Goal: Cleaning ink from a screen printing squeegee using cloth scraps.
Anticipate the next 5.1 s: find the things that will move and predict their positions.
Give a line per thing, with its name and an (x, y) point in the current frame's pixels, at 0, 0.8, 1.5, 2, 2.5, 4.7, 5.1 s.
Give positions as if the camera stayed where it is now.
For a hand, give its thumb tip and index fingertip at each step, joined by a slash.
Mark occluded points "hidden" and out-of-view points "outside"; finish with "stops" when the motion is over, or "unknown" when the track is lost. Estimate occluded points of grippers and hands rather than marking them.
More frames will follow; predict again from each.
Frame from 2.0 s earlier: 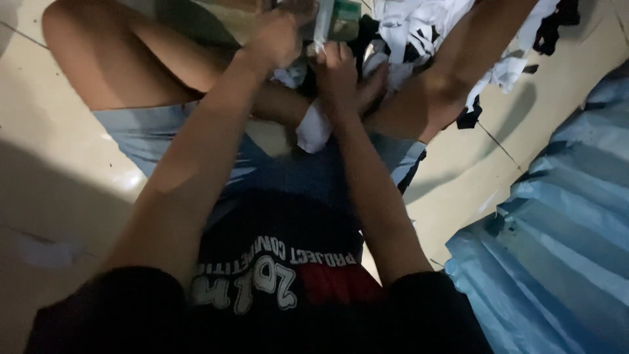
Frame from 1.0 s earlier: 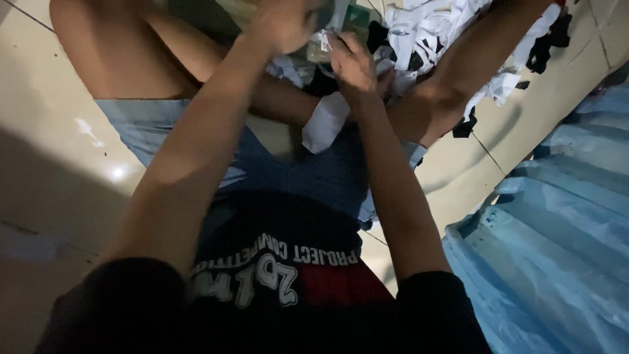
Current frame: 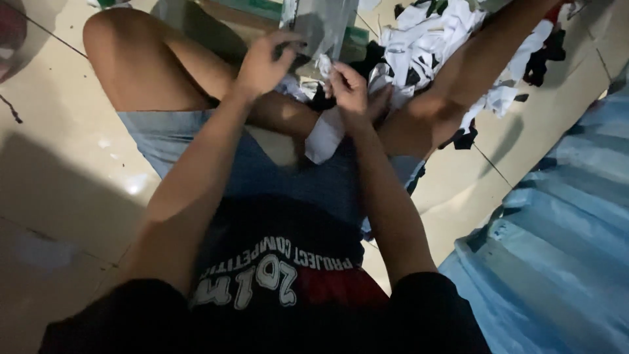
aluminum squeegee with green blade: (316, 22) (316, 22) (316, 22) (316, 22) (316, 22) (308, 39) (308, 39)
small white cloth scrap: (324, 67) (310, 82) (309, 83) (306, 91) (330, 74) (318, 72) (323, 74)
left hand: (292, 52)/(295, 49) (304, 78)/(301, 78) (304, 80)/(305, 71) (301, 88)/(296, 98) (291, 52)/(293, 55) (276, 35)/(279, 37) unknown
right hand: (327, 77)/(324, 80) (322, 77)/(317, 87) (321, 80)/(318, 78) (313, 90)/(311, 84) (334, 78)/(334, 70) (321, 78)/(319, 65) (332, 81)/(332, 75)

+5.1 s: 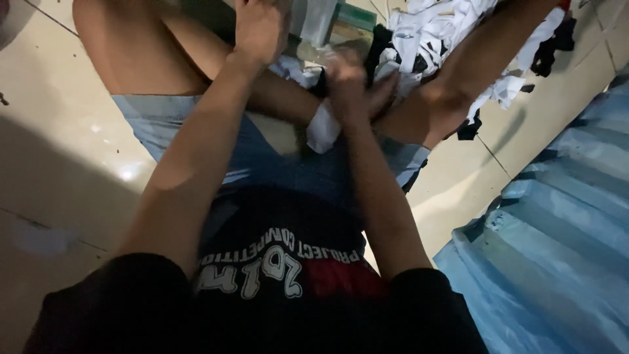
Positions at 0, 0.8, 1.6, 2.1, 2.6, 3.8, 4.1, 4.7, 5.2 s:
aluminum squeegee with green blade: (310, 14) (311, 15) outside outside outside outside stops
small white cloth scrap: (325, 54) (329, 57) (324, 62) (323, 58) (329, 50) (318, 54) (333, 41) (343, 51) (353, 50)
right hand: (335, 62)/(334, 55) (338, 66)/(333, 61) (329, 65)/(324, 56) (325, 65)/(325, 60) (332, 58)/(330, 62) (327, 55)/(327, 41) (343, 36)/(337, 34) (382, 17)/(362, 24) (358, 22)/(356, 36)

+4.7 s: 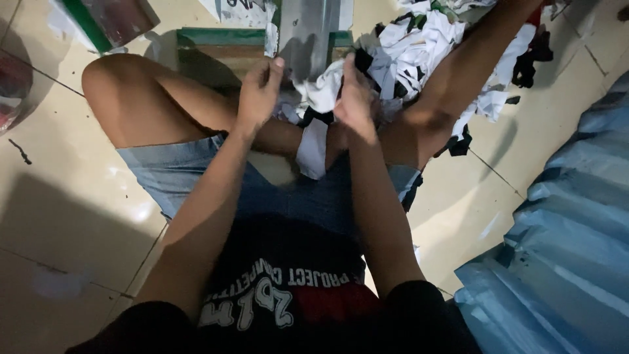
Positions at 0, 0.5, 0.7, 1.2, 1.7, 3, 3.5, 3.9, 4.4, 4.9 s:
small white cloth scrap: (322, 88) (328, 88) (332, 90) (303, 80) (310, 85) (297, 81) (298, 86) (302, 82) (305, 67) (302, 67)
left hand: (281, 63)/(276, 78) (328, 92)/(326, 85) (323, 89)/(324, 97) (289, 63)/(290, 67) (303, 80)/(300, 78) (295, 57)/(293, 62) (286, 70)/(293, 68) (305, 69)/(298, 75) (309, 55)/(300, 66) (311, 57)/(305, 73)
right hand: (353, 56)/(337, 64) (329, 65)/(329, 76) (346, 62)/(344, 61) (309, 76)/(305, 70) (316, 72)/(315, 69) (297, 72)/(296, 73) (310, 73)/(310, 69) (306, 75)/(309, 60) (310, 63)/(316, 53) (309, 65)/(312, 43)

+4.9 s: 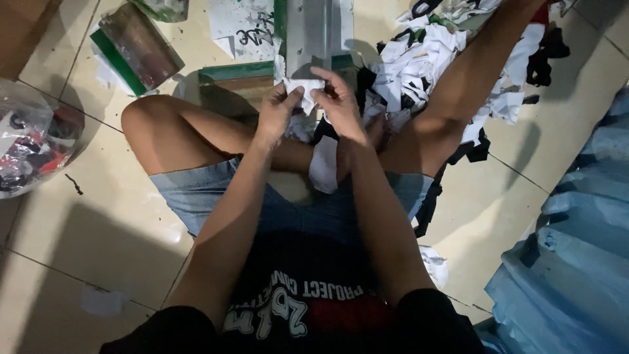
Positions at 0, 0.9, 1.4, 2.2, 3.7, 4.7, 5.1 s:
small white cloth scrap: (305, 92) (306, 105) (306, 105) (302, 91) (320, 85) (311, 62) (308, 54)
left hand: (309, 82)/(306, 97) (295, 97)/(300, 94) (291, 91)/(299, 96) (287, 89)/(295, 87) (300, 101)/(302, 92) (293, 101)/(298, 103) (293, 98)/(297, 101)
right hand: (312, 90)/(313, 70) (325, 84)/(320, 89) (328, 77)/(332, 77) (294, 106)/(292, 105) (322, 80)/(320, 73) (313, 70)/(306, 67) (314, 58)/(307, 55)

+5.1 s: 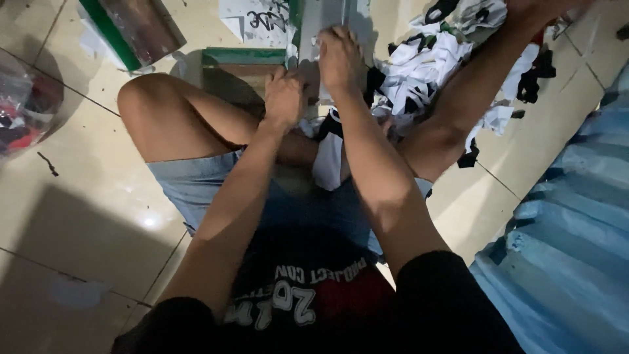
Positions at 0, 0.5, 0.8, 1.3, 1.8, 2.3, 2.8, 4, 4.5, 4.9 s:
aluminum squeegee with green blade: (316, 29) (317, 21) (316, 28) (317, 19) (326, 6) (323, 8) (323, 8) (326, 1) (323, 21) (320, 20)
small white cloth scrap: (317, 41) (313, 39) hidden hidden hidden (319, 50) hidden hidden (312, 91) hidden
left hand: (297, 87)/(301, 90) (299, 85)/(302, 82) (301, 87)/(300, 84) (300, 86)/(300, 78) (311, 93)/(305, 78) (270, 101)/(259, 59) (271, 102)/(260, 59) (301, 51)/(299, 49) (301, 51)/(310, 43) (306, 51)/(308, 46)
right hand: (324, 47)/(316, 42) (317, 47)/(317, 44) (309, 71)/(313, 75) (314, 78)/(317, 79) (319, 72)/(319, 71) (324, 51)/(325, 47) (321, 47)/(321, 41) (325, 44)/(327, 42) (314, 93)/(312, 91) (327, 52)/(320, 48)

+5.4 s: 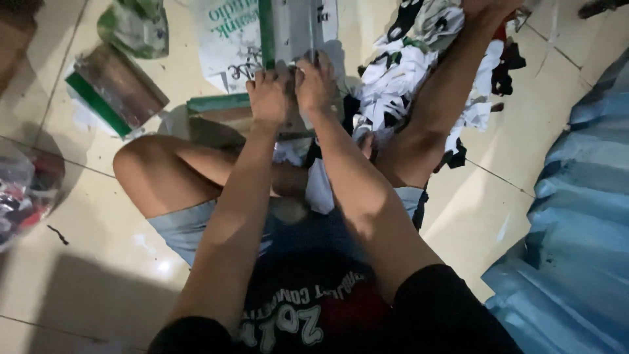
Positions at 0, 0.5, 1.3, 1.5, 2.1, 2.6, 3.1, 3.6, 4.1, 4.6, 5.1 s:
aluminum squeegee with green blade: (293, 43) (294, 39) (288, 67) (288, 64) (277, 49) (279, 50) (280, 51) (288, 53) (294, 48) (289, 44) (284, 47)
small white cloth scrap: hidden hidden (303, 72) (298, 67) (292, 71) (291, 79) (267, 108) (267, 97) (276, 95) (286, 93) (278, 90)
left hand: (286, 85)/(287, 76) (280, 93)/(281, 89) (302, 136)/(302, 130) (306, 134)/(304, 125) (271, 100)/(273, 106) (277, 99)/(277, 103) (282, 107)/(278, 108) (280, 106)/(278, 108) (280, 114)/(277, 115) (283, 106)/(280, 104) (279, 107)/(280, 106)
right hand: (302, 71)/(296, 66) (299, 86)/(309, 83) (305, 69)/(304, 67) (299, 68)/(296, 65) (294, 67)/(290, 66) (297, 69)/(293, 67) (267, 100)/(264, 102) (270, 92)/(268, 98) (264, 113)/(261, 114) (285, 89)/(283, 89) (275, 85)/(271, 85)

